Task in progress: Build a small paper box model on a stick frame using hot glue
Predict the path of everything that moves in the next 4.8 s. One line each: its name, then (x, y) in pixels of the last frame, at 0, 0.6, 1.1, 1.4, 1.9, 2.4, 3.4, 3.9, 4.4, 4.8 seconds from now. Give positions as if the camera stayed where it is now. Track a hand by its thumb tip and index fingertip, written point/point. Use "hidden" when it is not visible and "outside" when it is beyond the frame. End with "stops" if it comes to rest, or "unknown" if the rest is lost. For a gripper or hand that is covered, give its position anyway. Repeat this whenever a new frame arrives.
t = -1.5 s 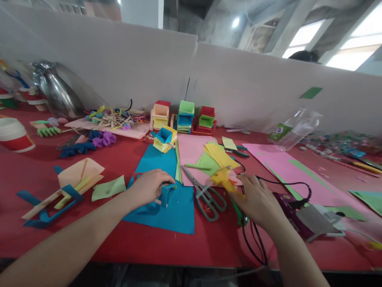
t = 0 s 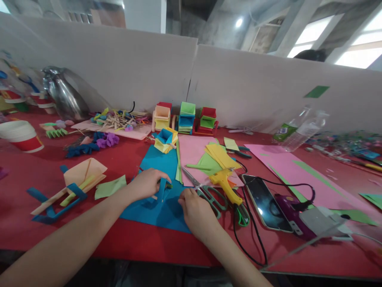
left hand: (162, 188)/(171, 185) (165, 188)/(172, 184) (162, 188)/(172, 184) (164, 187)/(171, 184) (166, 186)/(172, 184) (166, 186)/(171, 183) (168, 186)/(173, 182) (168, 183)/(174, 178) (169, 181)/(172, 178) (169, 184)/(174, 182)
right hand: (184, 199)/(182, 199) (183, 202)/(180, 203) (178, 228)/(174, 230) (185, 213)/(176, 208) (181, 201)/(178, 202) (183, 201)/(179, 203) unknown

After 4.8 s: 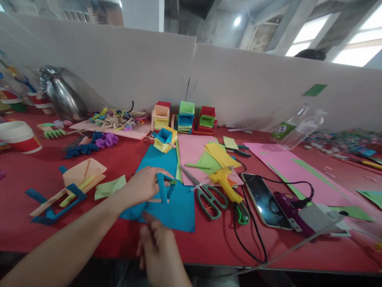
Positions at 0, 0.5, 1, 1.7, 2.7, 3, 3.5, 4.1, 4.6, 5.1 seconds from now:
paper stick frame with red and blue triangle ends: (160, 188) (160, 192) (162, 196) (165, 198) (169, 189) (169, 178) (168, 182) (169, 161) (176, 160) (177, 161)
left hand: (170, 184)/(174, 181) (155, 186)/(173, 184) unknown
right hand: (139, 228)/(132, 222) (159, 226)/(149, 223) (176, 192)/(175, 188) (175, 195)/(179, 185) (184, 187)/(187, 187) (190, 184)/(193, 183) (193, 186)/(196, 186) (193, 160)/(192, 157) (196, 156)/(193, 155) (197, 158)/(195, 157)

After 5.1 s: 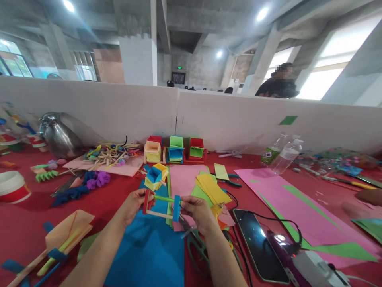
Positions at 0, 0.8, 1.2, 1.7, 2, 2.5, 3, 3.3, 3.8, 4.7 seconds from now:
paper stick frame with red and blue triangle ends: (162, 206) (161, 206) (161, 206) (161, 196) (161, 195) (160, 196) (154, 189) (162, 197) (165, 201) (167, 203)
left hand: (156, 195)/(154, 195) (156, 197)/(154, 195) (155, 197)/(153, 196) (150, 198)/(149, 199) (149, 198)/(148, 200) (151, 195)/(154, 195) (150, 191)/(151, 185) (150, 197)/(152, 189) (157, 202)/(153, 188) (157, 206)/(154, 190)
right hand: (180, 203)/(180, 199) (180, 204)/(179, 200) (180, 204)/(178, 201) (180, 201)/(178, 203) (179, 202)/(179, 203) (180, 201)/(179, 203) (185, 192)/(183, 199) (183, 201)/(179, 202) (168, 198)/(163, 205) (156, 208)/(155, 215)

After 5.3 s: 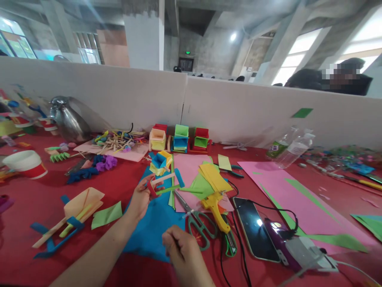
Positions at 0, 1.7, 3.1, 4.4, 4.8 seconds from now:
yellow hot glue gun: (214, 206) (214, 206) (214, 206) (215, 207) (218, 196)
paper stick frame with red and blue triangle ends: (165, 183) (176, 192) (177, 191) (171, 193) (166, 195)
left hand: (157, 183)/(154, 173) (166, 199)/(168, 195) (168, 194)/(166, 190) (164, 193)/(165, 188) (162, 188)/(164, 183)
right hand: (165, 230)/(165, 245) (167, 206)/(164, 207) (170, 203)/(168, 208) (221, 224)/(225, 212) (222, 209)/(223, 203)

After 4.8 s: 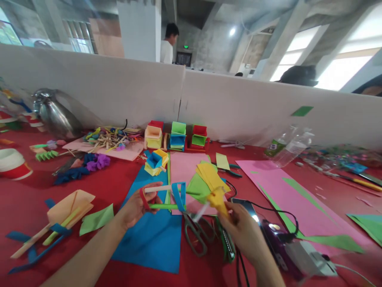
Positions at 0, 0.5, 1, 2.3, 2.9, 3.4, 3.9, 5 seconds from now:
yellow hot glue gun: (218, 200) (228, 221) (221, 228) (217, 232) (227, 231) (185, 231) (195, 227) (182, 236)
paper stick frame with red and blue triangle ends: (163, 198) (170, 203) (170, 206) (168, 209) (167, 203) (179, 203) (174, 205) (179, 212)
left hand: (158, 191)/(160, 185) (162, 196)/(161, 199) (162, 198)/(159, 203) (164, 201)/(158, 204) (162, 198)/(161, 195) (163, 199)/(164, 189) (164, 197)/(164, 189) (166, 204)/(174, 196)
right hand: (222, 214)/(223, 206) (222, 233)/(213, 226) (216, 246)/(213, 234) (216, 243)/(214, 251) (219, 241)/(213, 237) (183, 243)/(180, 242) (188, 237)/(184, 227) (194, 241)/(183, 228)

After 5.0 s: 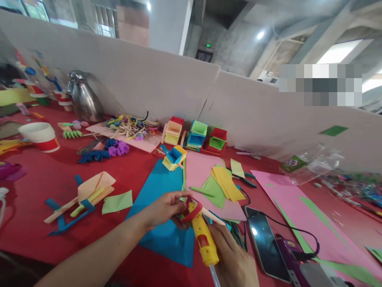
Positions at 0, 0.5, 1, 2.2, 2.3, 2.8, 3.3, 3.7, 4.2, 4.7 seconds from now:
yellow hot glue gun: (203, 236) (203, 236) (203, 237) (204, 238) (206, 240) (291, 274) (248, 226) (281, 248) stops
paper stick frame with red and blue triangle ends: (201, 213) (203, 212) (203, 214) (202, 212) (202, 211) (186, 186) (160, 165) (154, 166) (157, 164) (175, 191)
yellow and blue paper box model: (174, 158) (174, 158) (174, 158) (174, 158) (174, 158) (174, 158) (174, 158) (174, 158) (185, 160) (211, 173)
left hand: (191, 203)/(195, 195) (192, 202)/(193, 194) (191, 203)/(196, 195) (190, 203)/(193, 192) (189, 201)/(192, 191) (168, 185)/(171, 171) (153, 171)/(153, 168) (155, 169)/(154, 164) (154, 167)/(154, 163) (169, 178)/(169, 176)
right hand: (216, 244)/(205, 229) (214, 240)/(206, 233) (216, 241)/(206, 234) (218, 243)/(207, 230) (219, 245)/(209, 229) (249, 254)/(246, 243) (251, 243)/(244, 222) (196, 175)/(195, 171) (193, 163)/(193, 165) (230, 185)/(229, 182)

